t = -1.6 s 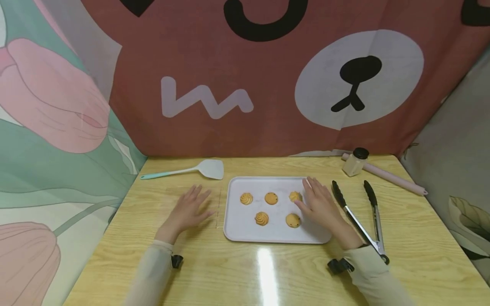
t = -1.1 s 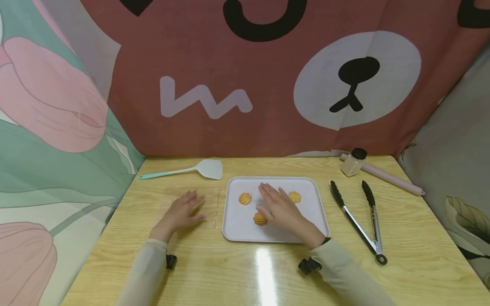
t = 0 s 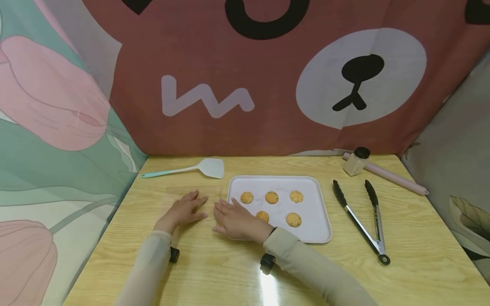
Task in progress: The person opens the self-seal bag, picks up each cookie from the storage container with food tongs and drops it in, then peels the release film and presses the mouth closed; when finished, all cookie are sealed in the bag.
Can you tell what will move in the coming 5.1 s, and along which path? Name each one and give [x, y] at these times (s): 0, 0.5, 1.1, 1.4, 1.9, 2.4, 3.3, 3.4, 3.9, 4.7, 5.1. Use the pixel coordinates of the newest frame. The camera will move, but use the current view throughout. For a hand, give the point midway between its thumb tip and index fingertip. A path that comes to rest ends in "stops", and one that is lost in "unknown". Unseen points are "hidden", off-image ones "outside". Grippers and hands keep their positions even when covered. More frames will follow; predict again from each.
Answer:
left hand: [208, 206] [209, 204] [209, 204] [209, 205] [208, 202] [201, 195] stops

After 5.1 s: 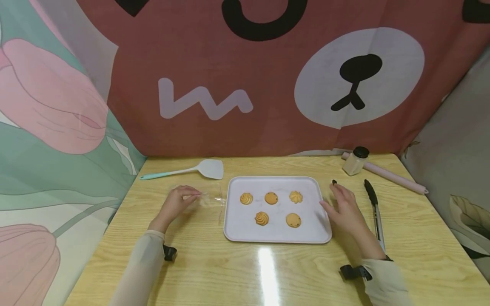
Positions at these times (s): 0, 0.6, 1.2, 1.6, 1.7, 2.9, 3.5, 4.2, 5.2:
black-tipped metal tongs: [366, 219] [366, 219] [365, 220] [364, 220] [364, 221] [366, 213] [347, 199] [309, 196] [279, 201]
right hand: [329, 194] [373, 205] [375, 213] [367, 214] [367, 214] [370, 208] [350, 196] [311, 195] [282, 202]

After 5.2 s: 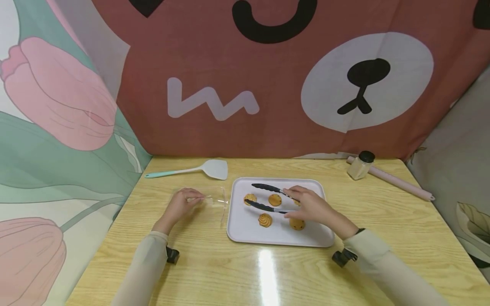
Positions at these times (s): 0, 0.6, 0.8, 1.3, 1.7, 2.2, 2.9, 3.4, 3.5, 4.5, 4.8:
black-tipped metal tongs: [283, 202] [281, 204] [281, 204] [281, 204] [281, 204] [281, 204] [273, 202] [262, 201] [259, 202] [246, 204] [240, 204]
swirled butter cookie: [250, 199] [250, 199] [250, 199] [250, 198] [250, 198] [250, 198] [243, 196] [230, 196] [228, 197] [216, 202] [211, 201]
right hand: [286, 203] [282, 204] [282, 204] [282, 204] [283, 205] [282, 205] [276, 203] [265, 203] [263, 203] [246, 206] [240, 205]

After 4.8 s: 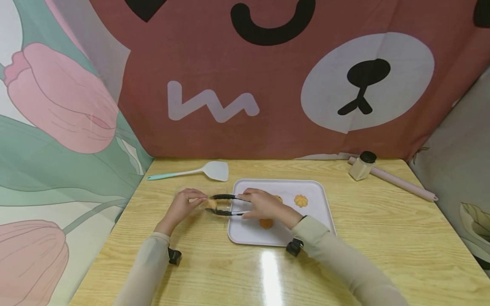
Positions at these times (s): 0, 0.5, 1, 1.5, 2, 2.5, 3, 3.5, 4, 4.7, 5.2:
black-tipped metal tongs: [240, 206] [233, 204] [231, 205] [233, 205] [240, 207] [253, 208] [266, 203] [287, 200] [300, 204] [302, 207] [304, 208]
right hand: [241, 207] [233, 206] [231, 206] [232, 207] [241, 208] [254, 208] [270, 204] [291, 202] [305, 206] [308, 208] [307, 210]

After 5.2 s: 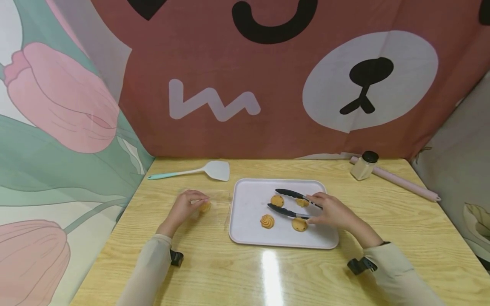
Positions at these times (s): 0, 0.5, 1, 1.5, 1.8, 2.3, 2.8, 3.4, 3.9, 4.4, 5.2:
black-tipped metal tongs: [305, 208] [306, 208] [306, 209] [306, 210] [306, 209] [307, 210] [307, 210] [306, 209] [300, 205] [290, 203] [266, 208]
chocolate chip cookie: [277, 201] [277, 201] [277, 201] [277, 201] [276, 201] [277, 201] [277, 200] [277, 199] [270, 196] [259, 195] [235, 203]
right hand: [309, 210] [308, 210] [308, 210] [309, 212] [309, 211] [310, 211] [310, 212] [309, 210] [305, 208] [294, 205] [270, 209]

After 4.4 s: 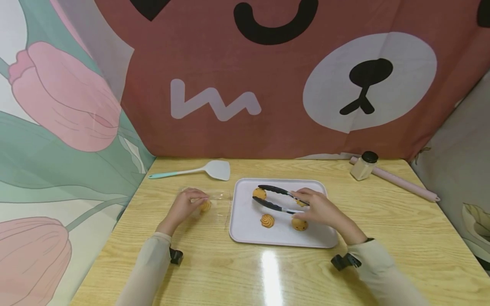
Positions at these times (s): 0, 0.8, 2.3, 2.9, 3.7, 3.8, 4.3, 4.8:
black-tipped metal tongs: [290, 202] [266, 207] [240, 208] [234, 205] [229, 205] [229, 205] [239, 207] [254, 207]
chocolate chip cookie: [260, 195] [235, 202] [210, 207] [207, 205] [202, 207] stops
right hand: [294, 205] [270, 208] [239, 208] [236, 206] [230, 206] [231, 207] [241, 207] [257, 208]

